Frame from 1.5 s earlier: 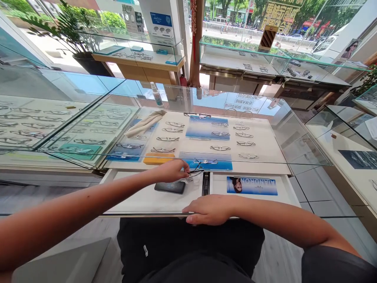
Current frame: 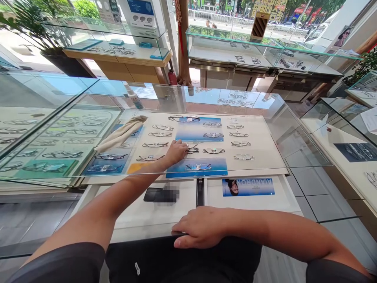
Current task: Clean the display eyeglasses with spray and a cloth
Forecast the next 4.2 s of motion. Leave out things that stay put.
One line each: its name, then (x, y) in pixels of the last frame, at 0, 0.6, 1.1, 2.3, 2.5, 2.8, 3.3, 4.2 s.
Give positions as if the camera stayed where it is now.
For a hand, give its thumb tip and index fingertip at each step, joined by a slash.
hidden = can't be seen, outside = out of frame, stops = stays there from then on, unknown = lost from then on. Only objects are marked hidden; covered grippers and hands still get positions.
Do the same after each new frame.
thin dark-framed eyeglasses with tag: (184, 119) (184, 119) (184, 119) (184, 119) (184, 119) (184, 119) (189, 118) (172, 202)
left hand: (187, 152)/(187, 154) (189, 143)/(187, 140) (194, 143)/(190, 141) (190, 175)/(189, 176) (181, 202)/(183, 205) (188, 135)/(185, 136) (191, 126)/(184, 122) (172, 209)/(165, 204)

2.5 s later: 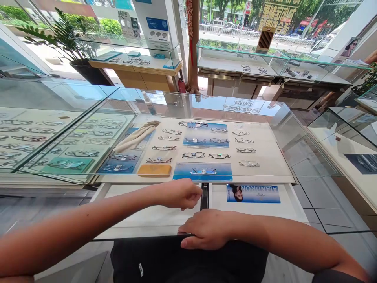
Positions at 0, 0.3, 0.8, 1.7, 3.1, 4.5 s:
thin dark-framed eyeglasses with tag: (193, 125) (193, 125) (198, 123) (181, 201) (198, 128) (197, 129)
left hand: (188, 204)/(190, 207) (197, 139)/(193, 140) (200, 131)/(193, 127) (179, 210)/(173, 205) (201, 135)/(199, 128) (190, 196)/(188, 198)
right hand: (179, 250)/(181, 239) (179, 250)/(178, 235) (179, 250)/(179, 237) (180, 252)/(180, 243) (179, 249)/(187, 234) (184, 250)/(187, 224)

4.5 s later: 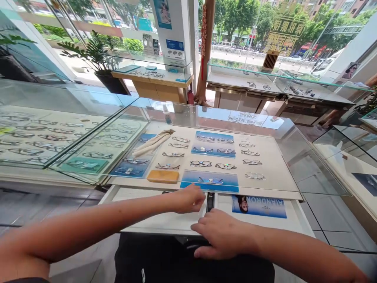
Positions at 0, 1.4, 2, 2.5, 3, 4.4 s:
beige cleaning cloth: (153, 143) (153, 143) (153, 143) (153, 143) (153, 143) (167, 140)
right hand: (193, 262)/(195, 235) (236, 194)/(243, 167) (229, 192)/(235, 166) (232, 187)/(239, 166) (158, 215)/(164, 218) (173, 164)/(176, 159)

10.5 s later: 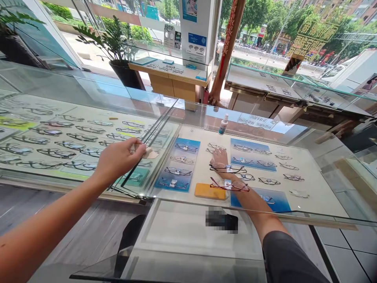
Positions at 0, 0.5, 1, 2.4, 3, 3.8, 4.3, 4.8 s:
thin brown-framed eyeglasses: (216, 153) hidden hidden (223, 156) (229, 158) stops

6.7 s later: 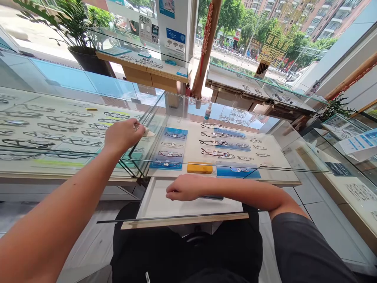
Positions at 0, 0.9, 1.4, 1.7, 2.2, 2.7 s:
dark purple-framed eyeglasses: (170, 154) (165, 155) (164, 158) (164, 157) (163, 191) (169, 148)
right hand: (167, 197)/(174, 202) (165, 165)/(169, 157) (166, 161)/(168, 158) (167, 159)/(168, 157) (171, 192)/(173, 190) (176, 149)/(177, 151)

